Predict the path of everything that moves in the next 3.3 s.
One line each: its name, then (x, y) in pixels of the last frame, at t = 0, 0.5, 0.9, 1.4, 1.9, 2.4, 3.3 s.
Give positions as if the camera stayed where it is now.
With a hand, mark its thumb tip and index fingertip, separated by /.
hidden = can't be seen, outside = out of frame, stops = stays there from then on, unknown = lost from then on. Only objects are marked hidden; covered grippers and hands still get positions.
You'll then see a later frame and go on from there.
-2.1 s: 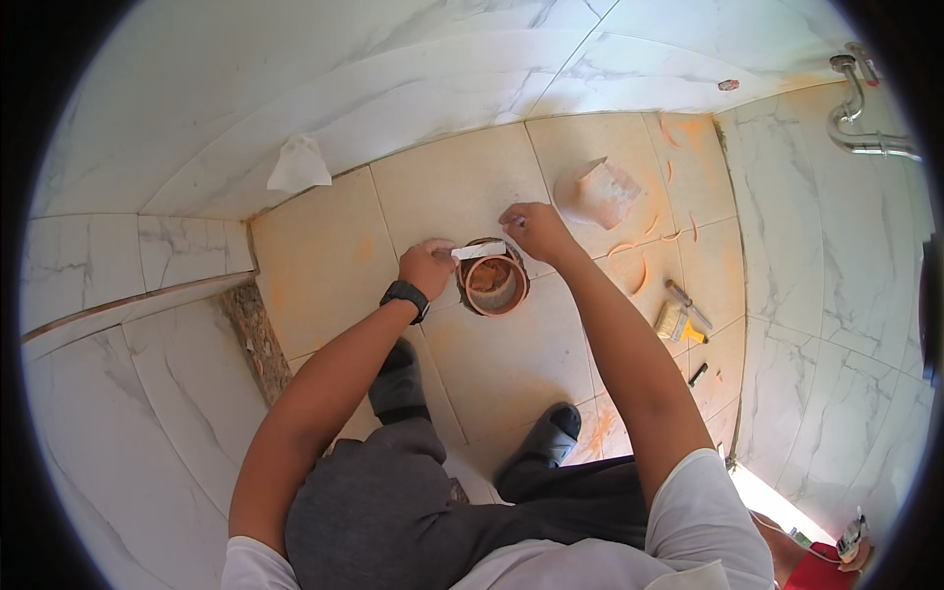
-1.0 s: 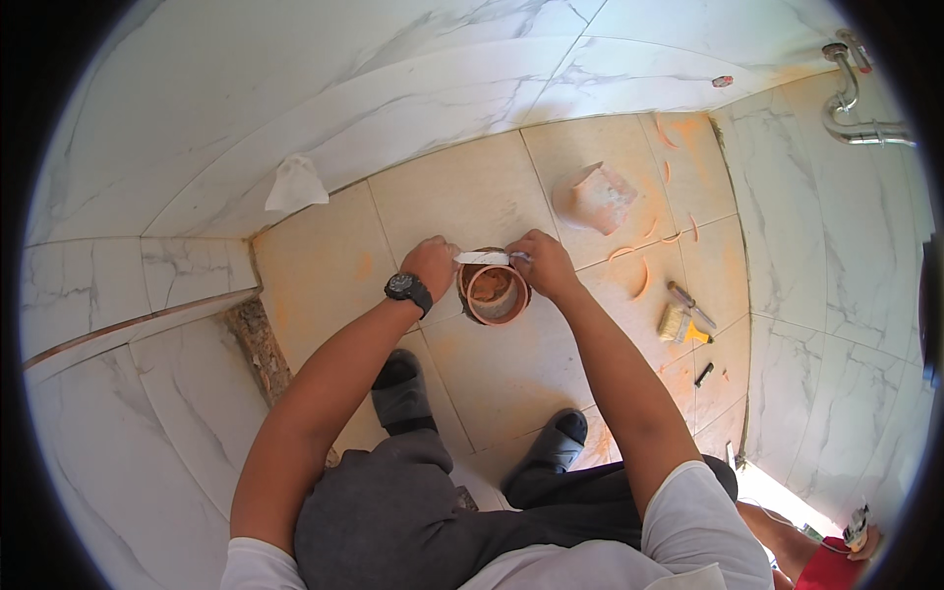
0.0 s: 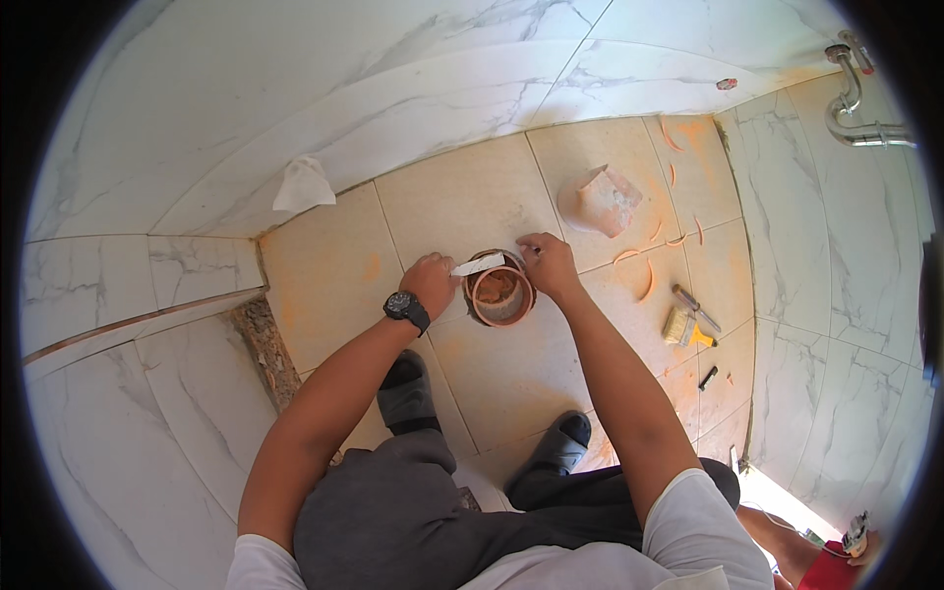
long white tile strip: (478, 265) (482, 260) (462, 270) (383, 284) (521, 217) (578, 219) (581, 207)
wooden-handled metal file: (696, 308) (696, 308) (696, 308) (696, 308) (694, 310) (712, 325) (622, 235)
left hand: (458, 277)/(453, 272) (460, 273)/(454, 263) (448, 261)/(454, 263) (390, 274)/(391, 283) (527, 219)/(500, 229) (585, 213)/(584, 223) (582, 209)/(571, 221)
right hand: (525, 248)/(521, 242) (511, 252)/(518, 243) (479, 278)/(481, 276) (732, 302)/(741, 296) (671, 280)/(674, 287) (698, 336)/(705, 331) (611, 271)/(620, 273)

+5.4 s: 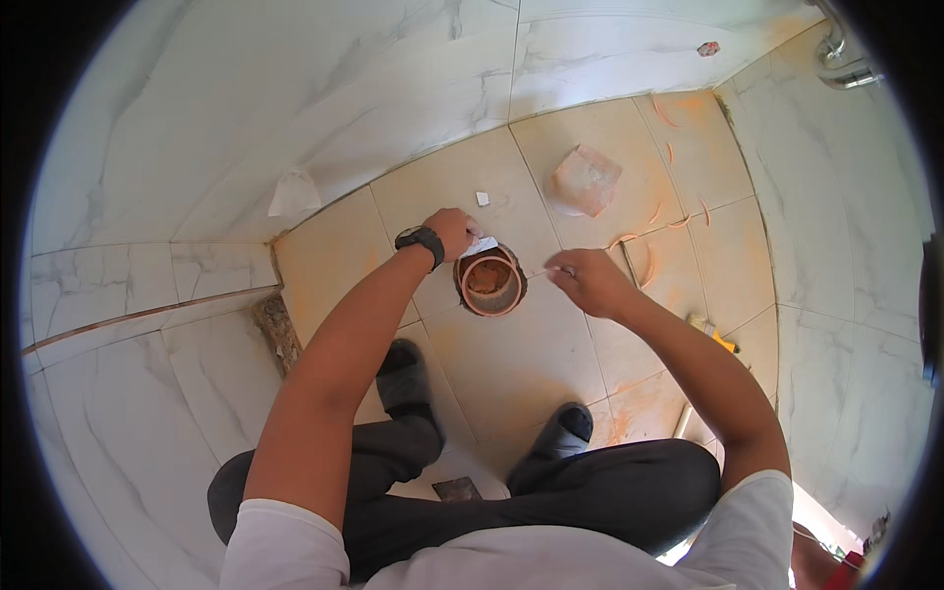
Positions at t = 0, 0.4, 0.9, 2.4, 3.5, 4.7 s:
left hand: (474, 241)/(478, 237) (477, 237)/(483, 233) (461, 261)/(467, 246) (466, 256)/(472, 254) (460, 263)/(470, 247) (417, 259)/(426, 242)
right hand: (568, 277)/(570, 270) (502, 237)/(502, 235) (499, 237)/(504, 236) (514, 235)/(516, 232) (508, 243)/(510, 234) (515, 228)/(522, 228)

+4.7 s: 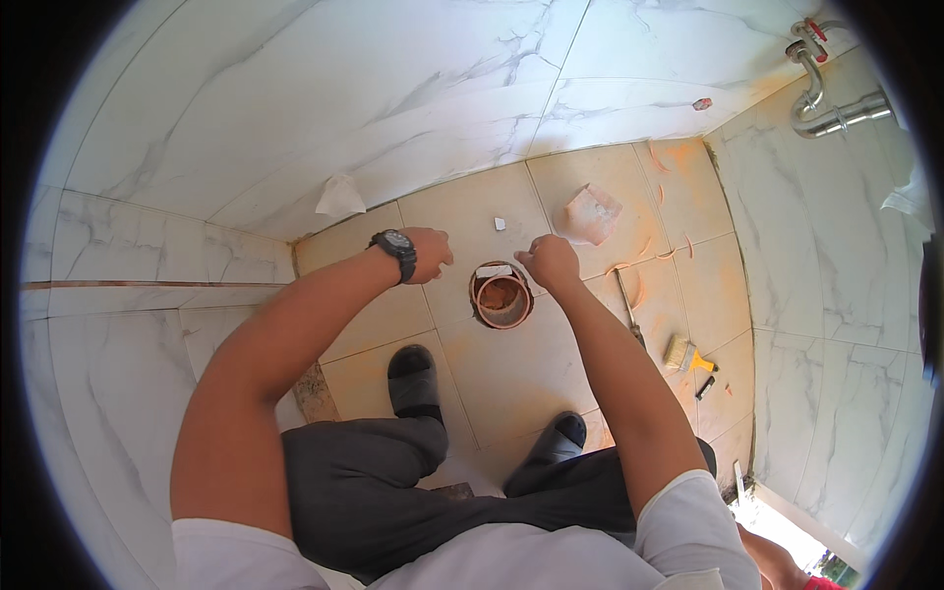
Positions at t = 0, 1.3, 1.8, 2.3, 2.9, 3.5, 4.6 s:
small white tile chip: (500, 224) hidden hidden hidden (481, 282) (480, 284) (477, 289)
left hand: (437, 276)/(445, 261) (474, 298)/(476, 283) (476, 298)/(476, 282) (476, 299)/(475, 282) (473, 295)/(474, 279) stops
right hand: (524, 256)/(530, 256) (486, 286)/(489, 281) (489, 281)/(492, 275) (488, 282)/(491, 283) (505, 263)/(510, 262) (502, 268)/(508, 261) (497, 270)/(510, 258)

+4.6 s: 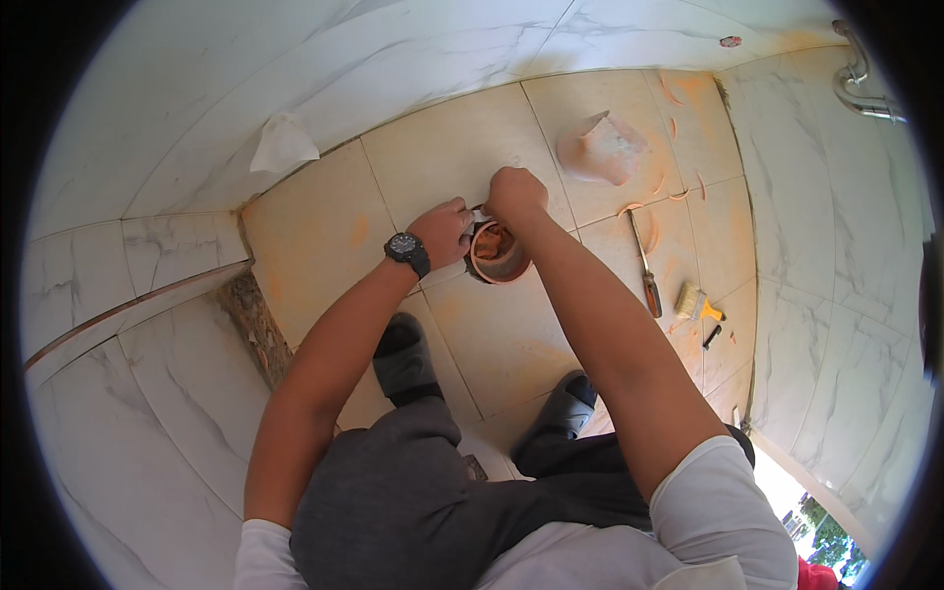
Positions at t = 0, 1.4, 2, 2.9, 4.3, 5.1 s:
left hand: (463, 237)/(468, 221) (467, 215)/(467, 222) (466, 245)/(463, 229) (470, 239)/(464, 222) (471, 242)/(464, 222) (463, 246)/(463, 224)
right hand: (487, 211)/(503, 197) (477, 218)/(470, 214) (485, 226)/(477, 223) (483, 219)/(491, 220) (485, 221)/(478, 220) (498, 207)/(501, 204)

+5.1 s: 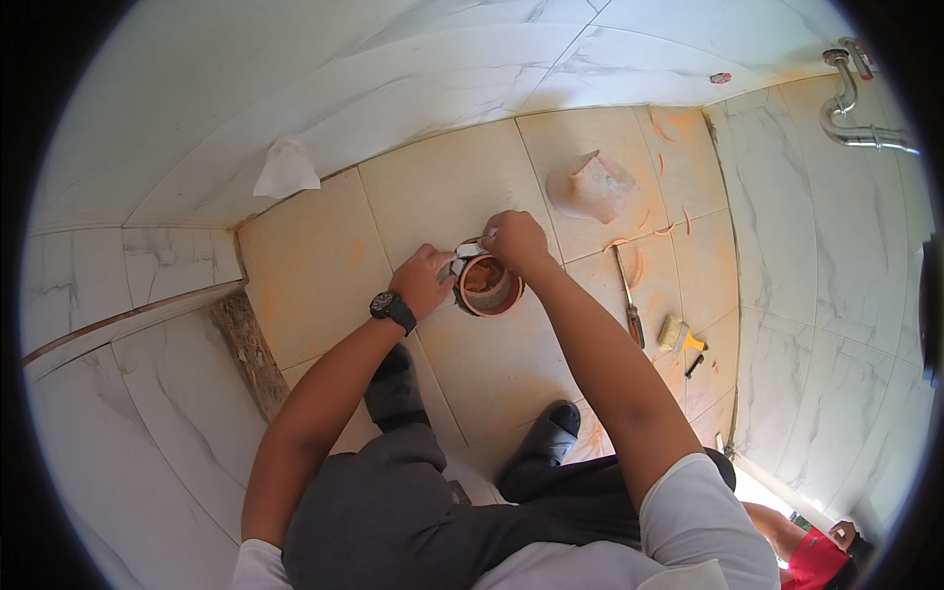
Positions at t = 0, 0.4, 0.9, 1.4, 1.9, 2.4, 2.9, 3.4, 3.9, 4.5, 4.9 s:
long white tile strip: (470, 251) (471, 249) (477, 249) (477, 249) (472, 250) (476, 249) (488, 244) (491, 226) (319, 288) stops
small white tile chip: (456, 265) hidden hidden hidden (442, 257) (462, 276) (468, 266) (419, 254) (356, 271) (293, 291) hidden
orange pipe coupling: (490, 285) (490, 285) (490, 285) (490, 285) (490, 285) (490, 285) (490, 285) (490, 285) (490, 285) (490, 284) (449, 234)
left hand: (452, 278)/(453, 256) (449, 273)/(460, 259) (451, 276)/(457, 258) (446, 277)/(455, 258) (444, 265)/(440, 247) (465, 285)/(465, 260) (477, 276)/(470, 255) (433, 262)/(427, 249) (308, 293)/(298, 272) (402, 305)/(390, 278) (321, 296)/(301, 279)
right hand: (488, 241)/(491, 238) (488, 245)/(494, 238) (513, 231)/(517, 227) (529, 259)/(532, 259) (493, 247)/(508, 252) (493, 242)/(515, 254) (506, 238)/(515, 246) (507, 220)/(510, 224) (437, 262)/(457, 257) (517, 279)/(529, 285) (478, 239)/(491, 252)

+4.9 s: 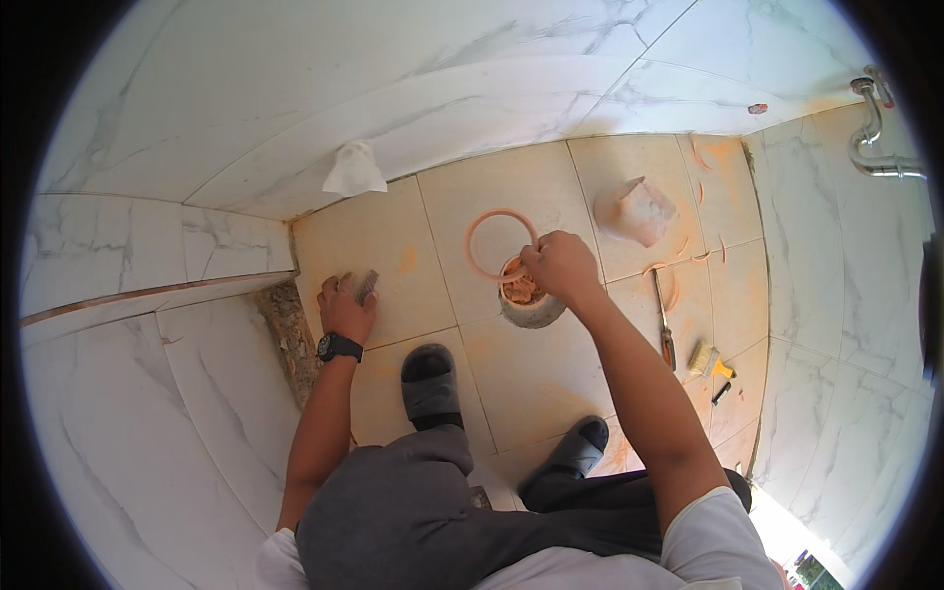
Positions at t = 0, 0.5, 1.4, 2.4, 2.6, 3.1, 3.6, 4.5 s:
long white tile strip: (366, 286) (354, 282) (520, 244) (619, 277) (636, 265) (588, 250) (626, 275) (612, 251)
wooden-handled metal file: (664, 323) (664, 323) (652, 324) (664, 463) (667, 491) (636, 511) (629, 534) hidden
orange pipe coupling: (501, 246) (629, 319) (604, 396) stops
short white PVC pipe: (681, 440) (681, 440) (681, 440) (663, 450) (672, 481) (642, 505) (644, 533) hidden
white-handled hammer: hidden hidden (675, 518) (675, 518) (675, 518) (651, 518) (647, 544) (603, 584)
left hand: (369, 295)/(350, 277) (354, 289)/(344, 276) (513, 236)/(513, 240) (621, 269)/(623, 275) (637, 257)/(638, 264) (593, 242)/(594, 246) (632, 267)/(627, 270) (618, 246)/(610, 237)
right hand: (527, 253)/(538, 266) (641, 317)/(653, 318) (641, 340)/(646, 334) (648, 467)/(653, 468) (646, 493)/(648, 498) (613, 514)/(621, 518) (628, 523)/(621, 524) (610, 581)/(610, 588)

